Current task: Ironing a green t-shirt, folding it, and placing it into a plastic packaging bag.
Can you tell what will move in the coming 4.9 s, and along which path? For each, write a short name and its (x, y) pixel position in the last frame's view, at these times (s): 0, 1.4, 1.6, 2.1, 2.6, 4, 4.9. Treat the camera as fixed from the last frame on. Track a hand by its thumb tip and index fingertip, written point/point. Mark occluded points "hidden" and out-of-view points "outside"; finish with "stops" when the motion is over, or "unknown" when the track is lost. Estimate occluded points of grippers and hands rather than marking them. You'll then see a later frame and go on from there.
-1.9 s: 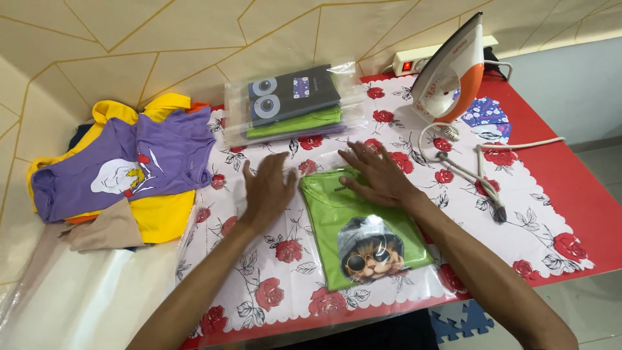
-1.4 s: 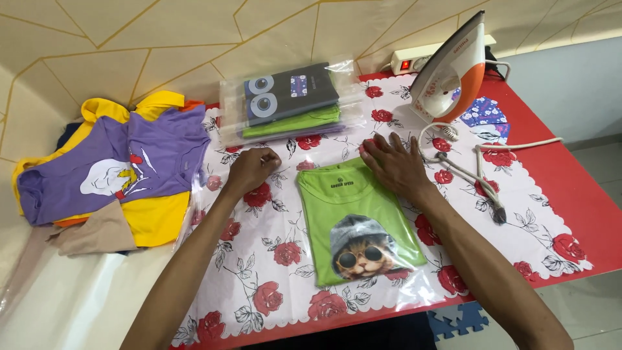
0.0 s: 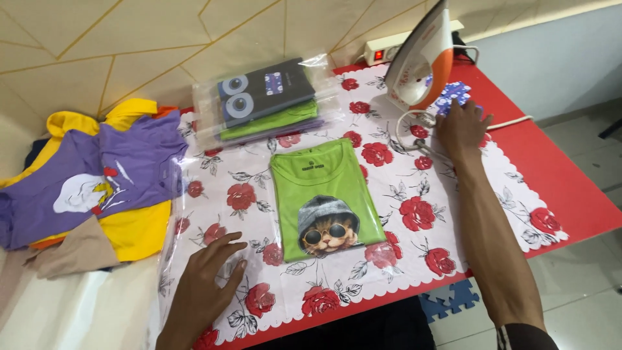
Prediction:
small blue floral card: hidden (234, 273) (193, 303) (126, 313) (159, 246) (296, 184) (296, 184)
left hand: (244, 266)/(246, 245) (229, 301)/(233, 291) (206, 315)/(201, 295) (136, 324)/(130, 311) (160, 249)/(164, 231) (253, 201)/(260, 186) (192, 215)/(177, 198)
right hand: (439, 114)/(453, 102) (251, 257)/(240, 253) (208, 288)/(201, 283) (204, 245)/(183, 242) (208, 239)/(199, 237) (254, 159)/(234, 147) (280, 195)/(277, 158)

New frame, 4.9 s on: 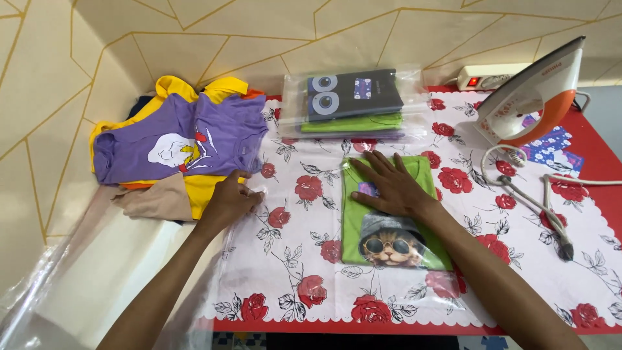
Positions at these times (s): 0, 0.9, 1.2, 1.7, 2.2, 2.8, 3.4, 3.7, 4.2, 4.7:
green cat-print t-shirt: (394, 214) (394, 214) (394, 214) (393, 211) (393, 218) (390, 255) (390, 253) (381, 223) (371, 219) (372, 215)
clear plastic packaging bag: (345, 224) (347, 222) (347, 222) (350, 224) (352, 223) (363, 234) (362, 228) (364, 189) (365, 190) (369, 192)
small blue floral card: (367, 190) (367, 190) (367, 190) (367, 190) (381, 193) (390, 226) (392, 226) (386, 204) (382, 199) (383, 199)
left hand: (259, 194)/(248, 174) (311, 286)/(310, 268) (261, 275)/(251, 264) (332, 322)/(324, 289) (309, 297)/(297, 264) (269, 241)/(255, 220) (269, 212)/(258, 191) (278, 151)/(273, 129) (293, 170)/(272, 156) (292, 174)/(290, 162)
right hand: (347, 196)/(349, 161) (357, 190)/(355, 155) (359, 174)/(357, 146) (341, 151)/(343, 144) (372, 164)/(389, 152) (404, 166)/(403, 158) (398, 131)/(397, 130) (422, 121)/(420, 124) (423, 163)/(431, 136) (435, 169)/(439, 142)

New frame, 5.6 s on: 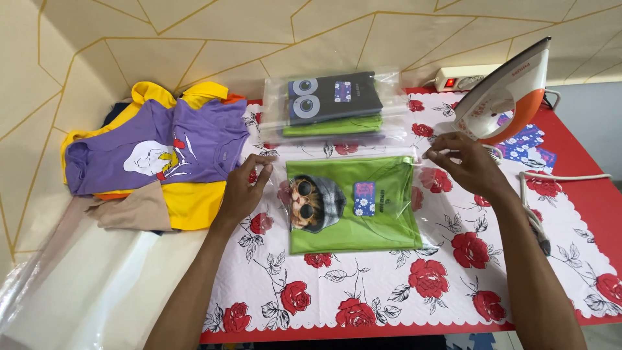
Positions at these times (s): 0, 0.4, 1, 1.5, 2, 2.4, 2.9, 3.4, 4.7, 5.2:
left hand: (272, 166)/(275, 161) (259, 157)/(263, 156) (273, 171)/(275, 169) (277, 176)/(270, 160) (340, 226)/(325, 174) (339, 229)/(328, 178) (340, 230)/(328, 180) (339, 230)/(328, 182) (340, 231)/(327, 182) (335, 233)/(326, 183)
right hand: (428, 158)/(426, 152) (427, 143)/(420, 145) (416, 156)/(407, 162) (373, 175)/(377, 147) (341, 212)/(344, 174) (339, 213)/(342, 173) (341, 214)/(341, 175) (341, 216)/(341, 175) (340, 209)/(342, 167) (327, 229)/(326, 186)

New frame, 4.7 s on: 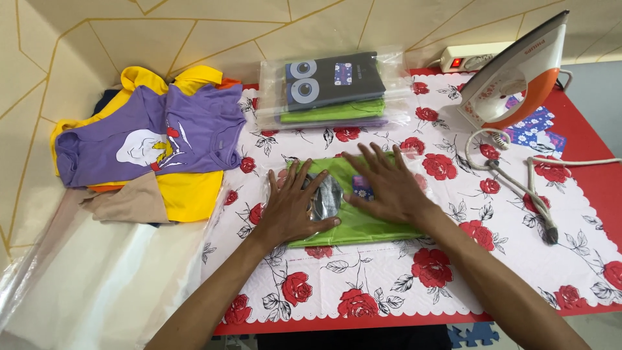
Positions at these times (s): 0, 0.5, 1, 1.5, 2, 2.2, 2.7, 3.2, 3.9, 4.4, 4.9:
green cat-print t-shirt: (350, 200) (349, 200) (352, 201) (352, 200) (349, 200) (350, 200) (353, 199) (349, 197) (352, 204) (358, 198) (351, 149)
clear plastic packaging bag: (350, 200) (349, 200) (350, 201) (350, 200) (349, 200) (350, 200) (353, 201) (349, 202) (352, 208) (356, 201) (349, 151)
small blue floral card: (362, 187) (362, 187) (362, 187) (362, 187) (362, 187) (362, 187) (362, 187) (362, 187) (368, 198) (372, 191) (363, 141)
left hand: (341, 222)/(327, 171) (336, 223)/(326, 172) (329, 205)/(314, 163) (331, 209)/(311, 163) (336, 239)/(328, 176) (337, 240)/(328, 178) (320, 192)/(314, 167) (288, 170)/(292, 153) (281, 177)/(271, 163) (285, 188)/(271, 178) (269, 140)/(265, 140)
right hand: (341, 199)/(343, 156) (328, 220)/(326, 175) (353, 189)/(361, 148) (354, 193)/(363, 152) (336, 239)/(335, 176) (337, 240)/(335, 177) (384, 172)/(385, 146) (397, 162)/(408, 143) (428, 196)/(421, 152) (431, 196)/(418, 154) (438, 137)/(428, 98)

